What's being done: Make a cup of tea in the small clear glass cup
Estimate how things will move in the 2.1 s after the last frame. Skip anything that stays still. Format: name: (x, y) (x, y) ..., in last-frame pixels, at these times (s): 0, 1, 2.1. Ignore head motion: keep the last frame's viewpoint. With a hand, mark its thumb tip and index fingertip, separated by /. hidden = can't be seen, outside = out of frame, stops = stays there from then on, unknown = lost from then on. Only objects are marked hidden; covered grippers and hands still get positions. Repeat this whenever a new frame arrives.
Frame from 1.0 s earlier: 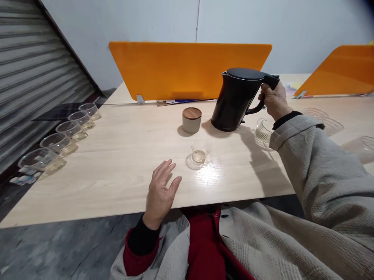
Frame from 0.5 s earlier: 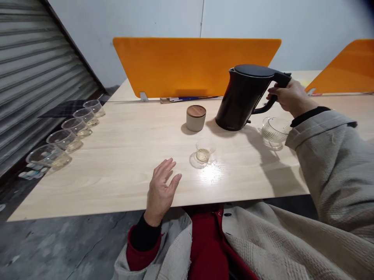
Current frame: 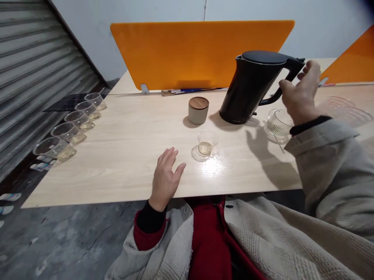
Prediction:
left hand: (184, 162)/(180, 152) (198, 164)/(196, 147) (200, 165)/(198, 147)

